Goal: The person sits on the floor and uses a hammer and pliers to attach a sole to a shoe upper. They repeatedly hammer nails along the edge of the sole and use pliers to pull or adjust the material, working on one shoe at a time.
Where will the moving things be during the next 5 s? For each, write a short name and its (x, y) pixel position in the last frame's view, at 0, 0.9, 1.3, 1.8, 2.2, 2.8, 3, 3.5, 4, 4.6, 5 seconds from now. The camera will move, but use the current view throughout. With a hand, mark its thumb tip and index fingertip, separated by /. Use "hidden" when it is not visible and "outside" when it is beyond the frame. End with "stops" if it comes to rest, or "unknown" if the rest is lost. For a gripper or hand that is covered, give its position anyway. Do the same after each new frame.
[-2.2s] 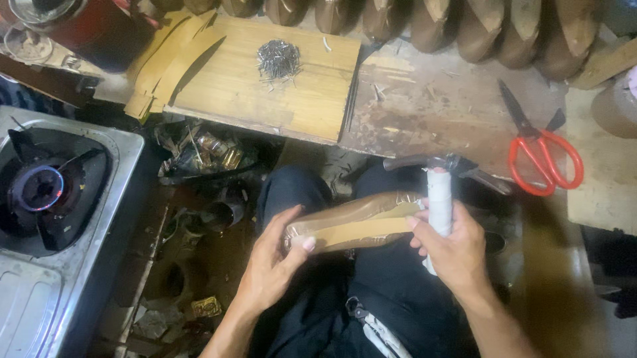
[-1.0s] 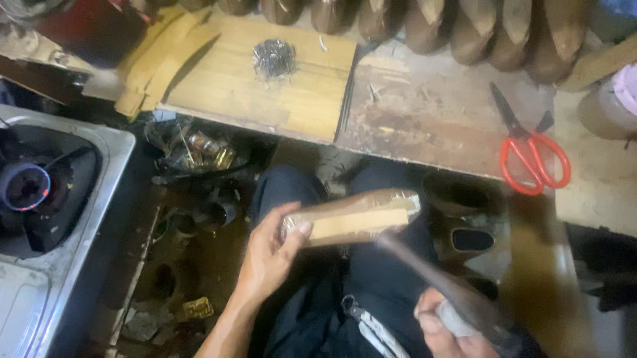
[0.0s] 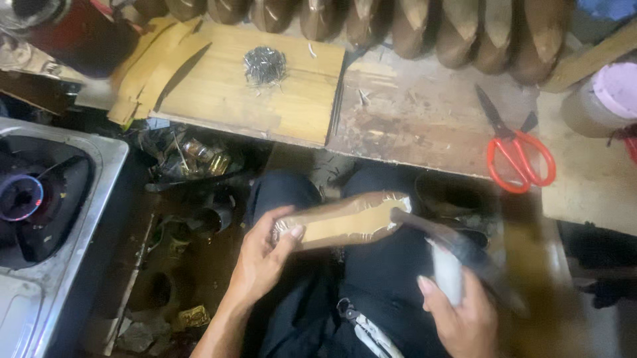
hammer with white-wrapped handle: (451, 265) (394, 317) (362, 281) (350, 296) (374, 282) (423, 263) (427, 261) (432, 249) (470, 277) (436, 259) (432, 247)
left hand: (298, 231)/(294, 212) (303, 249)/(294, 212) (308, 262)/(294, 209) (306, 262)/(296, 209) (311, 259)/(296, 213) (303, 239)/(295, 214) (303, 237)/(297, 214) (302, 238)/(295, 216) (303, 241)/(293, 217) (302, 238)/(291, 217) (298, 236)/(290, 217)
right hand: (422, 280)/(435, 262) (354, 297)/(363, 263) (345, 291)/(351, 257) (344, 306)/(350, 271) (359, 295)/(365, 271) (404, 285)/(411, 277) (409, 281)/(420, 280) (412, 271)/(422, 271) (437, 281)/(446, 258) (413, 280)/(425, 259) (408, 268)/(418, 261)

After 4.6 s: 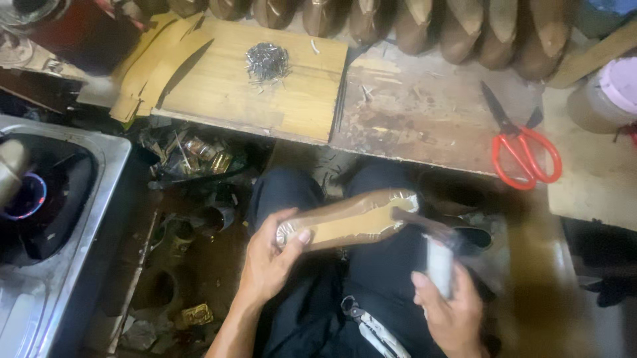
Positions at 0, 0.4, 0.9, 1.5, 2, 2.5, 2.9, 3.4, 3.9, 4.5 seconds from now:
hammer with white-wrapped handle: (441, 256) (437, 243) (452, 256) (419, 265) (412, 283) (421, 300) (401, 298) (359, 281) (422, 278) (454, 270)
left hand: (306, 233)/(294, 212) (302, 232)/(294, 212) (304, 231)/(293, 212) (303, 233)/(295, 215) (304, 234)/(295, 216) (304, 235)/(294, 215) (296, 232)/(292, 213) (279, 224)/(292, 210) (304, 236)/(296, 215) (303, 234)/(296, 215)
right hand: (418, 276)/(430, 255) (413, 264)/(423, 257) (425, 277)/(434, 262) (399, 288)/(411, 267) (385, 312)/(391, 291) (397, 292)/(404, 271) (369, 300)/(361, 255) (350, 295)/(359, 264) (400, 296)/(408, 269) (428, 281)/(439, 260)

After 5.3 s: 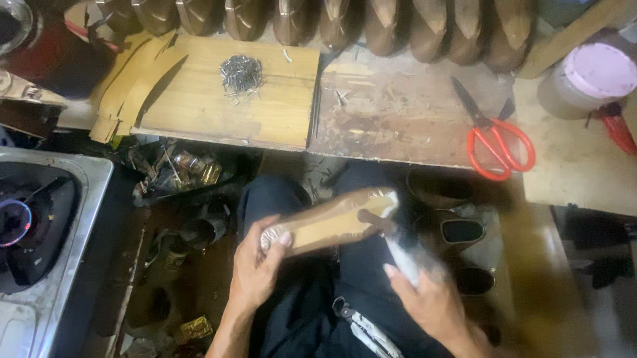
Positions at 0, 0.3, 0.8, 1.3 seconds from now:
hammer with white-wrapped handle: (404, 252) (428, 295) (407, 250) (435, 249)
right hand: (391, 285)/(395, 271) (387, 292)/(386, 270) (395, 277)/(407, 273) (414, 274)/(424, 257)

